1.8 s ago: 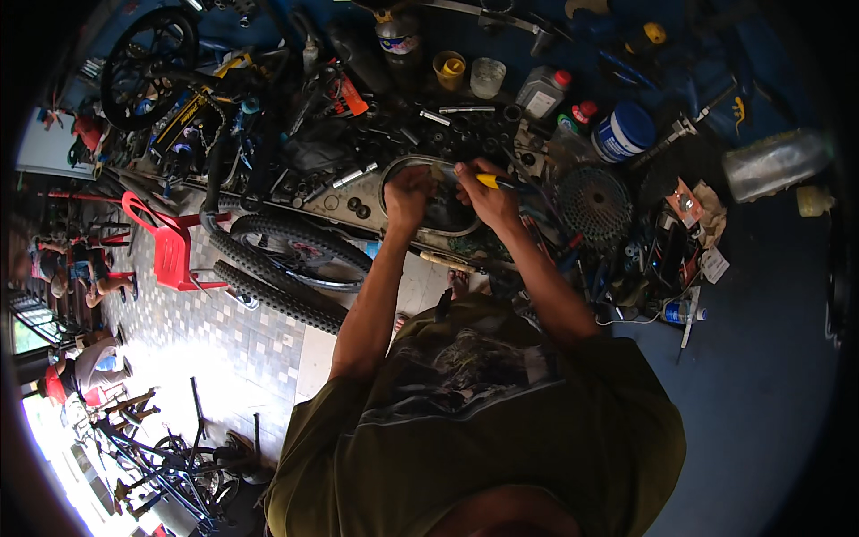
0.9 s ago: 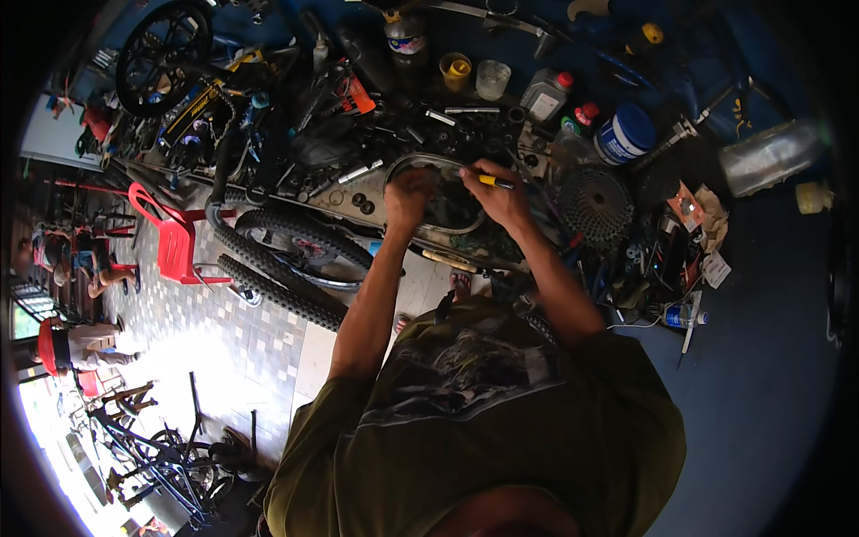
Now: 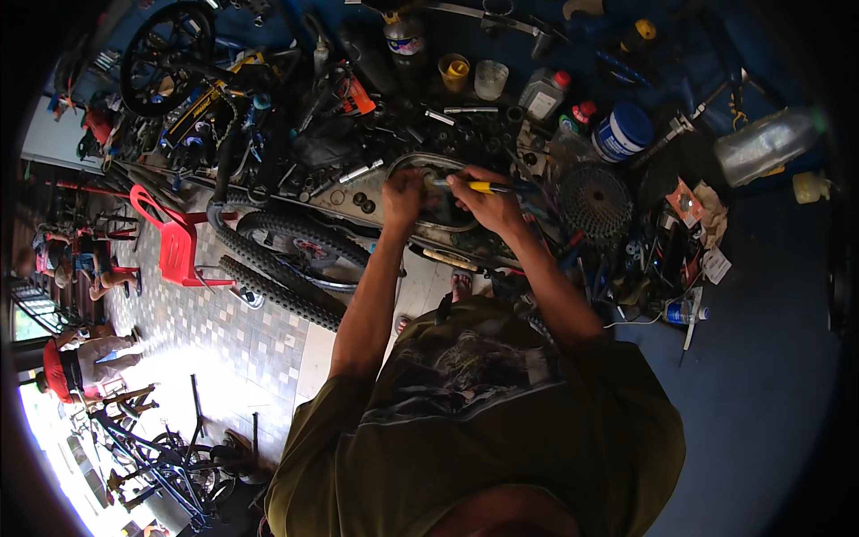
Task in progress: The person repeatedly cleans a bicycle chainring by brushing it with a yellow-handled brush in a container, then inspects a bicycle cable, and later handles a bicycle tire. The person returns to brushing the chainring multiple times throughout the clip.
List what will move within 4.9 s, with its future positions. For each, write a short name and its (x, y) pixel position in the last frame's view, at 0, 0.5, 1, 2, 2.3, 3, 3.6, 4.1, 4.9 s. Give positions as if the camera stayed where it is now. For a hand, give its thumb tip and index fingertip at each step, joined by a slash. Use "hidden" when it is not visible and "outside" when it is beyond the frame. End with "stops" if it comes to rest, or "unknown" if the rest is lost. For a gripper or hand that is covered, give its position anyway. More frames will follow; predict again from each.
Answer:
small metal bearing ring: (429, 183) (430, 185) (431, 184) hidden hidden hidden hidden hidden (290, 460)
air blow gun with hose: hidden hidden hidden hidden hidden hidden hidden (437, 234) (299, 261)
left hand: (418, 176)/(423, 173) (419, 179)/(424, 180) (421, 182)/(429, 182) (429, 181)/(422, 166) (427, 177)/(419, 162) (425, 183)/(425, 170) (451, 189)/(448, 169) (301, 270)/(297, 268) (289, 463)/(289, 459)
right hand: (452, 182)/(458, 187) (454, 175)/(459, 182) (457, 181)/(461, 185) (458, 166)/(462, 176) (458, 169)/(463, 180) (469, 203)/(472, 185) (509, 185)/(507, 170) (408, 255)/(418, 234) (302, 280)/(304, 261)

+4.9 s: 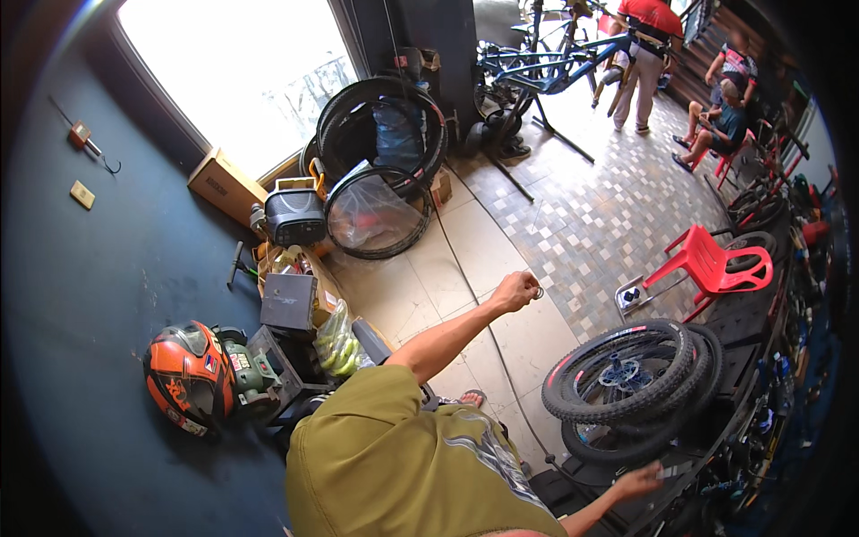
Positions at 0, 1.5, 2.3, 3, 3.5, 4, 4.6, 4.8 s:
small metal bearing ring: (538, 291) (512, 315) (509, 325) (517, 321) (526, 329) (544, 342) (549, 340) (554, 348)
air blow gun with hose: (660, 473) (527, 341) (523, 344) (528, 341) (539, 349) (556, 374) (565, 362) (568, 370)
left hand: (538, 290)/(537, 288) (514, 312)/(513, 313) (510, 322)/(508, 322) (516, 317)/(515, 317) (526, 327)/(524, 324) (545, 339)/(545, 336) (549, 339)/(547, 336) (553, 345)/(553, 343)
right hand: (652, 467)/(656, 469) (522, 347)/(529, 350) (523, 348)/(529, 351) (526, 348)/(533, 353) (533, 353)/(541, 359) (550, 379)/(557, 384) (556, 370)/(562, 375) (559, 378)/(564, 383)

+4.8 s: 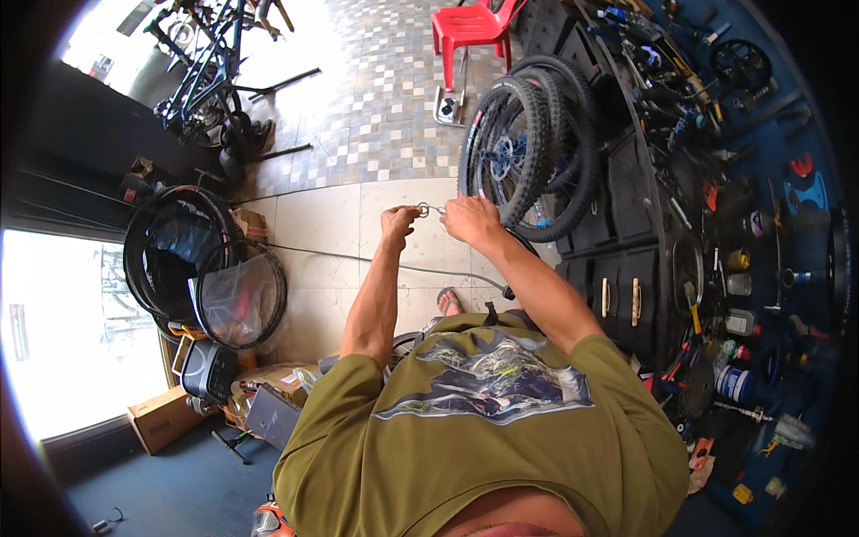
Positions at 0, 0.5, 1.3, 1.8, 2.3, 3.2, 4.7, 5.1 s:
small metal bearing ring: (423, 209) (472, 197) (628, 231) (534, 271) (439, 307) (481, 266) hidden hidden
air blow gun with hose: (443, 211) (512, 208) (633, 236) hidden hidden hidden hidden hidden
left hand: (419, 209)/(418, 208) (468, 197)/(466, 196) (630, 229)/(627, 226) (590, 230)/(589, 225) (437, 313)/(433, 313) (479, 270)/(475, 269) (342, 353)/(342, 355) (411, 355)/(410, 356)
right hand: (445, 223)/(455, 220) (523, 226)/(525, 215) (625, 231)/(615, 244) (592, 272)/(596, 275) (553, 235)/(550, 234) (574, 270)/(572, 269) (293, 273)/(297, 268) (293, 266)/(289, 254)

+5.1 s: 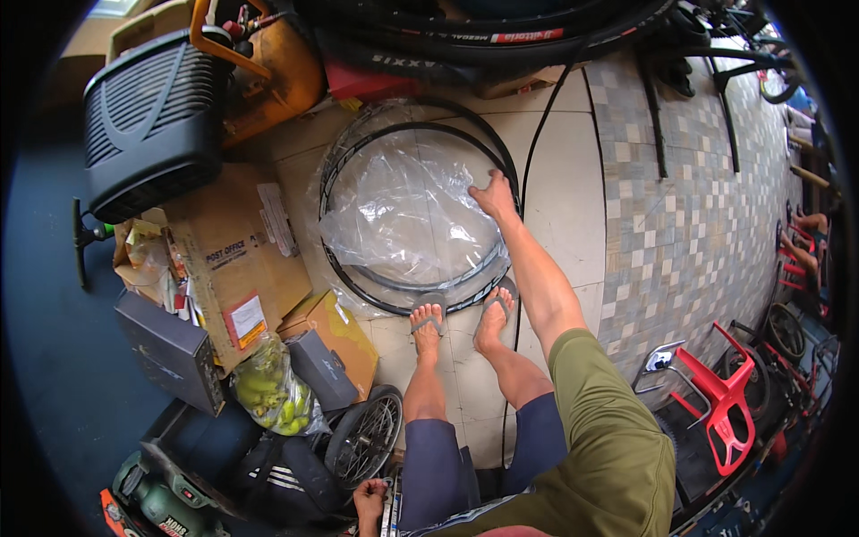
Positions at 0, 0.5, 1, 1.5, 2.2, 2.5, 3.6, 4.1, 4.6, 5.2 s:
small metal bearing ring: hidden hidden hidden hidden (419, 520) (424, 526) hidden hidden outside outside
black bicycle rims in plastic wrap: (417, 208) (419, 200) (379, 237) (217, 430) (212, 439) (220, 428) (242, 372) (279, 373) hidden hidden
left hand: (383, 482)/(381, 482) (388, 482)/(393, 482) (389, 497)/(391, 497) (417, 507)/(413, 505) (418, 520)/(416, 519) (425, 526)/(423, 525) (446, 529)/(443, 527) outside outside outside
right hand: (471, 188)/(494, 169) (509, 193)/(520, 184) (502, 224)/(512, 200) (325, 357)/(351, 320) (243, 362)/(267, 326) (225, 316)/(245, 306) (212, 311)/(268, 260) (359, 435)/(361, 396) outside outside

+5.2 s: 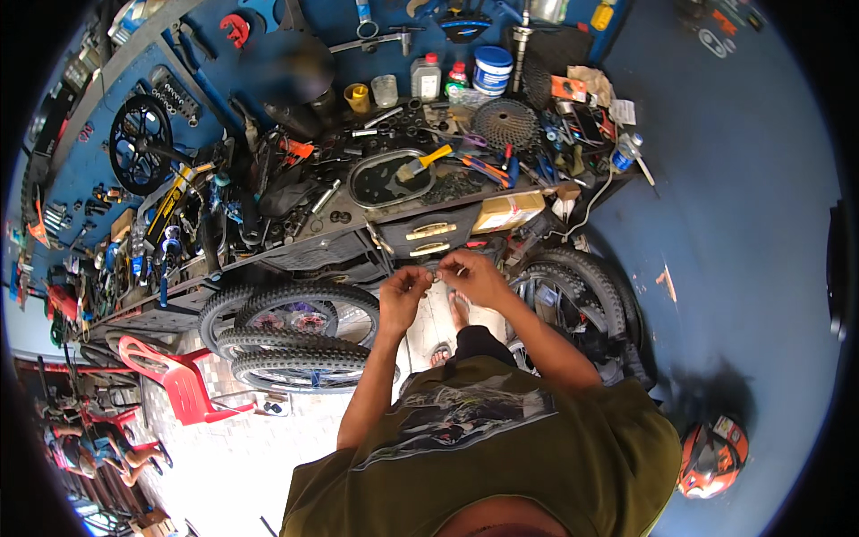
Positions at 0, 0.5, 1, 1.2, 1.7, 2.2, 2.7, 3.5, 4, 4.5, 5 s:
small metal bearing ring: (436, 275) (453, 115) hidden hidden hidden hidden hidden hidden hidden hidden hidden
left hand: (429, 275)/(428, 273) (402, 204)/(398, 200) (388, 187)/(385, 185) (367, 179)/(366, 174) (389, 206)/(387, 179) (364, 207)/(371, 200) (374, 204)/(375, 196) (376, 173)/(381, 175) (379, 177)/(380, 177) (377, 175)/(379, 175) (379, 186)/(383, 189)
right hand: (441, 274)/(442, 269) (450, 117)/(453, 117) (452, 111)/(455, 109) (452, 138)/(451, 127) (447, 160)/(442, 151) (429, 155)/(427, 145) (426, 158)/(425, 147) (409, 175)/(412, 167) (405, 151)/(414, 155) (405, 161)/(411, 164) (405, 161)/(407, 160)

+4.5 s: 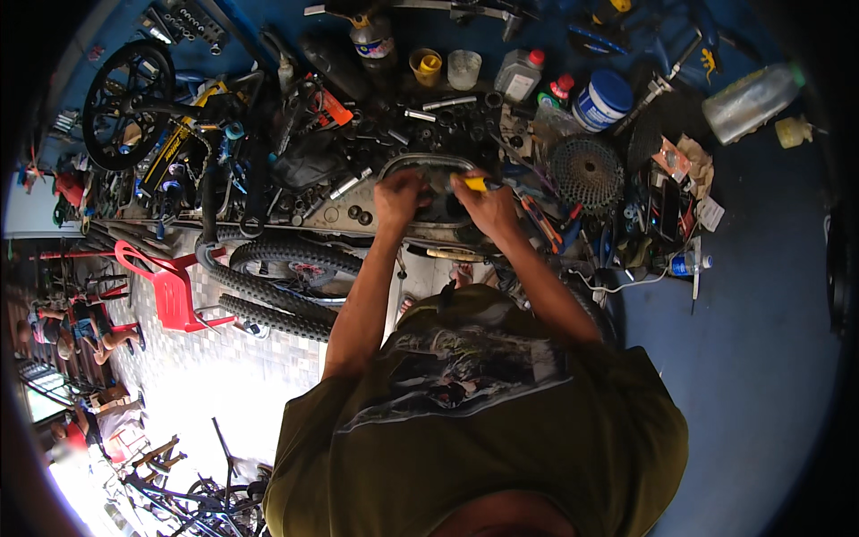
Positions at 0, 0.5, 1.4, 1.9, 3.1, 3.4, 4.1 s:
yellow-handled brush: (471, 183) (469, 184) (469, 202) (452, 181) (457, 191) (472, 192) (467, 180)
left hand: (417, 178)/(421, 175) (415, 190)/(419, 193) (420, 179)/(423, 175) (419, 187)/(421, 179) (414, 171)/(410, 164) stops
right hand: (455, 182)/(461, 184) (455, 186)/(458, 183) (464, 210)/(479, 199) (434, 184)/(439, 171) (446, 194)/(451, 182) (463, 194)/(470, 184) (447, 179)/(453, 169)

